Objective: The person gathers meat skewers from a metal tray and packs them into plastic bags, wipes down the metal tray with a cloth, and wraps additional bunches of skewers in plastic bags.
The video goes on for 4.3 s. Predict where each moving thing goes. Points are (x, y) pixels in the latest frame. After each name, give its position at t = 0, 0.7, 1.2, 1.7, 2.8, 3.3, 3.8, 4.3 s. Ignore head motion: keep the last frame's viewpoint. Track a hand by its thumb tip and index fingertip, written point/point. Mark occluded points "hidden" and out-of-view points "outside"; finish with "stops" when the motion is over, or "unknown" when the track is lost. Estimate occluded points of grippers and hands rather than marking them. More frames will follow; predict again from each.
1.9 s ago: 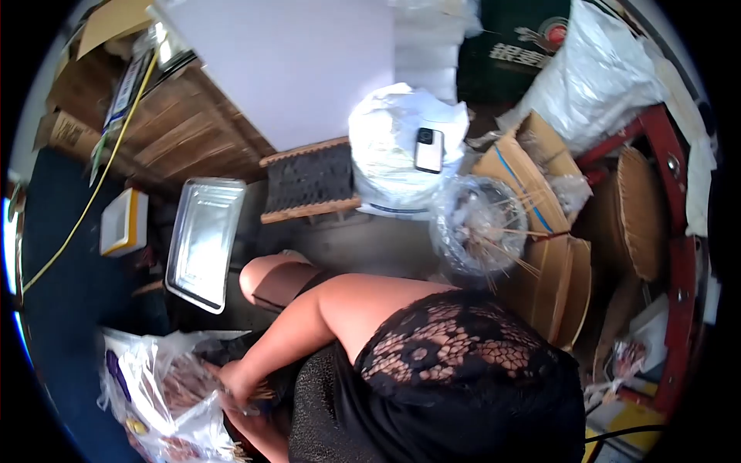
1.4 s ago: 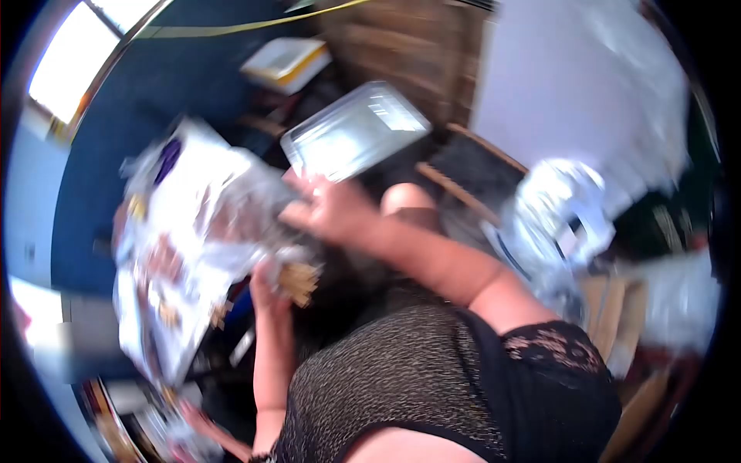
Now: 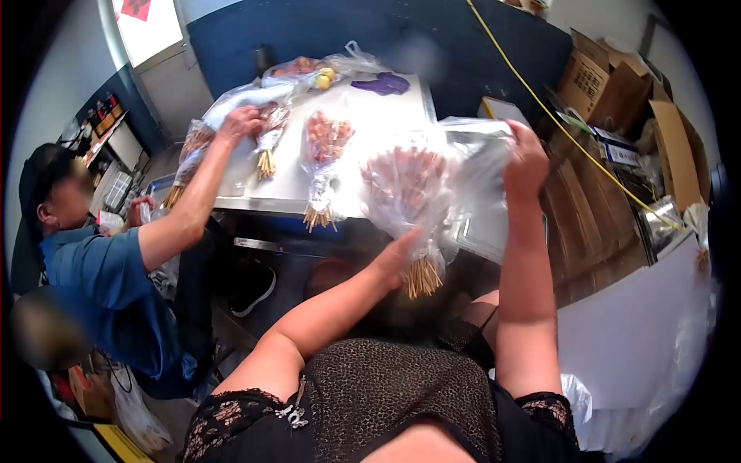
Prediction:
large bunch of meat skewers: (410, 206) (399, 214) (448, 166) (404, 156) (405, 187) (397, 192) (400, 184) (397, 203)
clear plastic bag: (434, 191) (421, 206) (467, 170) (446, 150) (402, 180) (393, 186) (397, 177) (398, 193)
left hand: (418, 228)/(437, 235) (417, 250)/(430, 245) (374, 172)/(376, 154) (314, 20)/(312, 4) (386, 231)/(381, 238) (344, 210)/(345, 212) (447, 238)/(450, 232) (405, 233)/(410, 247)
right hand: (511, 138)/(512, 124) (458, 298)/(462, 294) (378, 202)/(365, 186) (487, 59)/(469, 34) (406, 218)/(415, 216) (417, 234)/(427, 235) (399, 221)/(396, 211) (417, 234)/(421, 241)

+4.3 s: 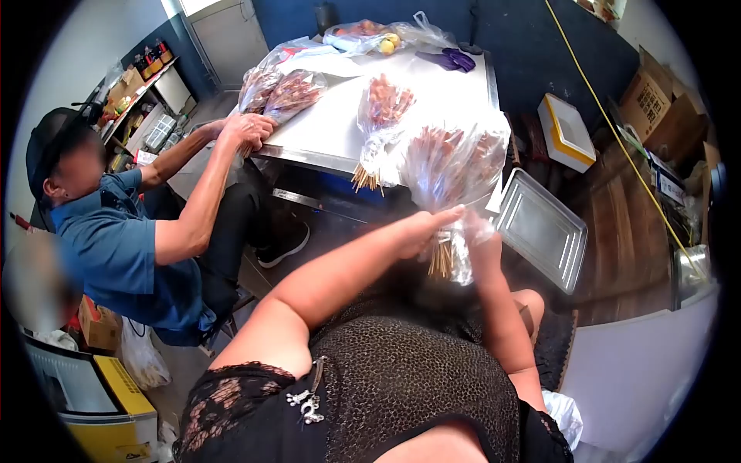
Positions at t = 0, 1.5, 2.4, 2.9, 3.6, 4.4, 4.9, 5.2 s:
large bunch of meat skewers: (452, 179) (468, 149) (502, 162) (490, 154) (485, 158) (484, 146) (482, 103) (463, 91)
clear plastic bag: (454, 169) (468, 144) (505, 154) (493, 147) (486, 149) (486, 138) (484, 99) (464, 86)
left hand: (455, 212)/(456, 228) (468, 229)/(481, 214) (476, 211)/(477, 198) (473, 201)/(475, 197) (490, 208)/(483, 192) (483, 215)/(470, 190) (471, 141)/(445, 125) (474, 130)/(436, 111)
right hand: (466, 216)/(467, 224) (475, 200)/(468, 198) (493, 206)/(497, 199) (491, 216)/(491, 207) (488, 205)/(495, 216) (441, 201)/(447, 201) (466, 131)/(468, 137) (470, 126)/(467, 135)

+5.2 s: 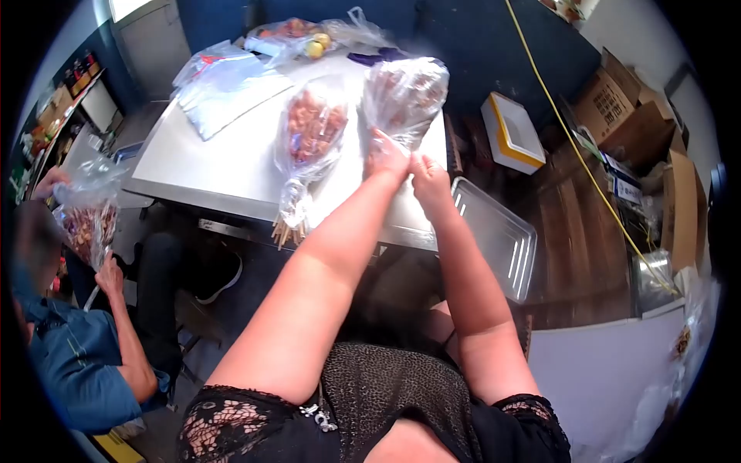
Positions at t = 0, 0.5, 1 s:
large bunch of meat skewers: (403, 106) (411, 111) (406, 133)
clear plastic bag: (404, 101) (413, 106) (409, 126)
left hand: (414, 153)/(369, 131) (422, 162)/(373, 131) (284, 173)/(283, 152)
right hand: (411, 157)/(407, 167) outside (474, 374)/(476, 380)

